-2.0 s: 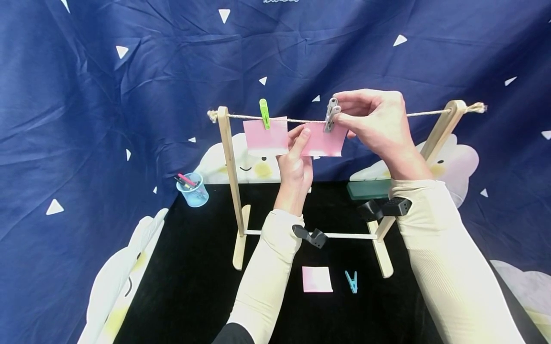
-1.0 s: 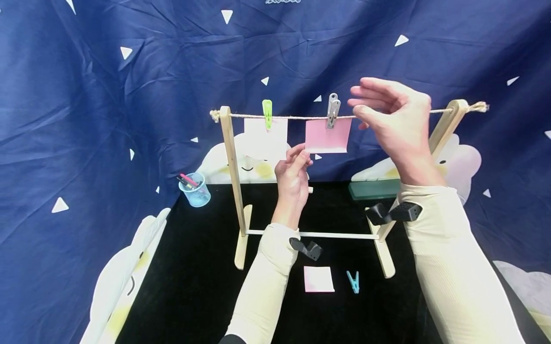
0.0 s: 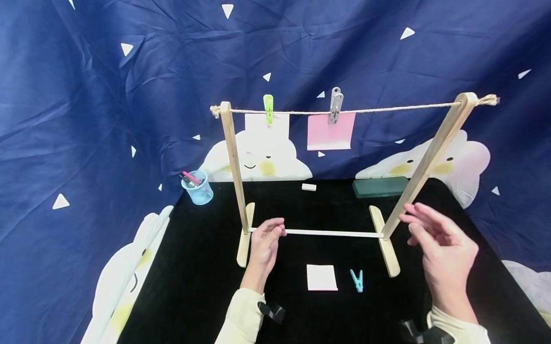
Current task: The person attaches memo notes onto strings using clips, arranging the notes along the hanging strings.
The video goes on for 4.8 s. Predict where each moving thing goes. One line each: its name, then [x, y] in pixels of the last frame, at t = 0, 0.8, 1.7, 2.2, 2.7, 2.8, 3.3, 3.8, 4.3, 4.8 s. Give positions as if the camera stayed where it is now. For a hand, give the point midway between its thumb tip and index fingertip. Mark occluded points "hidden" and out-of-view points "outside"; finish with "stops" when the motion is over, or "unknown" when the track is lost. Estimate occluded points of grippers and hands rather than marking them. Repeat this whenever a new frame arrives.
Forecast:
left hand: [288, 224] [284, 251] [290, 260] [300, 260] [311, 263] [313, 263] [316, 263] [316, 263] [316, 262] [318, 266]
right hand: [419, 211] [408, 253] [397, 265] [386, 266] [377, 269] [376, 268] [374, 268] [367, 267] [364, 266] [363, 268]

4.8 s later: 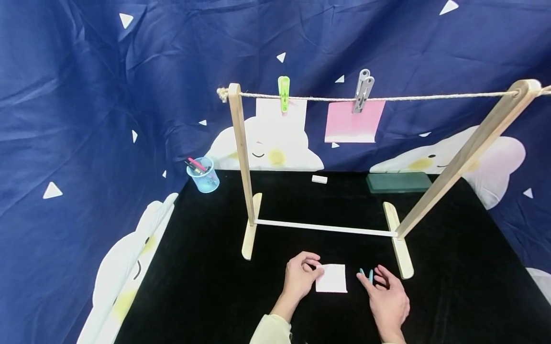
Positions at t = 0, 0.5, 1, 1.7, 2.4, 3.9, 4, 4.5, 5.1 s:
pink memo note: [331, 278] [331, 278] [331, 278] [328, 277] [334, 271] [384, 213] [388, 210] [400, 195] [415, 176]
blue clothespin: [367, 279] [368, 279] [369, 278] [373, 280] [384, 281] [417, 258] [422, 253] [449, 231] [485, 201]
left hand: [327, 265] [329, 267] [328, 267] [327, 267] [333, 260] [376, 200] [381, 196] [393, 182] [405, 161]
right hand: [375, 269] [375, 269] [376, 269] [380, 272] [394, 271] [427, 251] [433, 246] [460, 224] [502, 194]

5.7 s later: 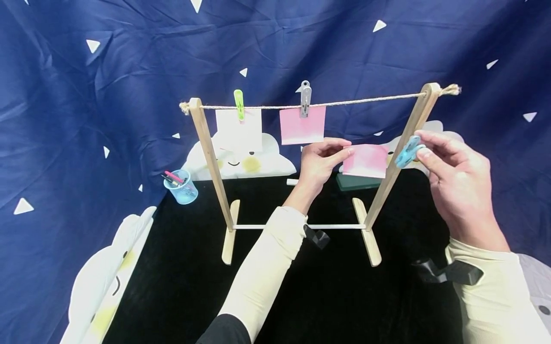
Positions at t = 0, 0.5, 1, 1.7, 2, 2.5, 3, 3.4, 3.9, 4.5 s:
pink memo note: [364, 161] [365, 151] [368, 143] [371, 133] [368, 133] [368, 130] [366, 128] stops
blue clothespin: [409, 152] [402, 125] [396, 103] [387, 85] [382, 85] [381, 89] [379, 91] [377, 93] stops
left hand: [357, 147] [356, 137] [357, 129] [359, 119] [358, 117] [358, 113] [356, 110] stops
right hand: [422, 141] [415, 113] [407, 89] [398, 70] [393, 70] [391, 74] [389, 78] [386, 80] [385, 83] [384, 84]

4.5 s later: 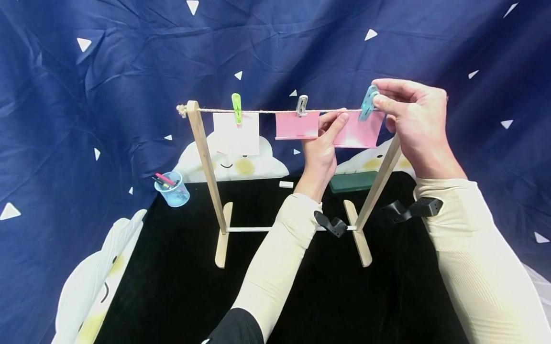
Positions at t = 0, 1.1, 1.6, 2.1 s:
left hand: [351, 112] [349, 116] [346, 122] unknown

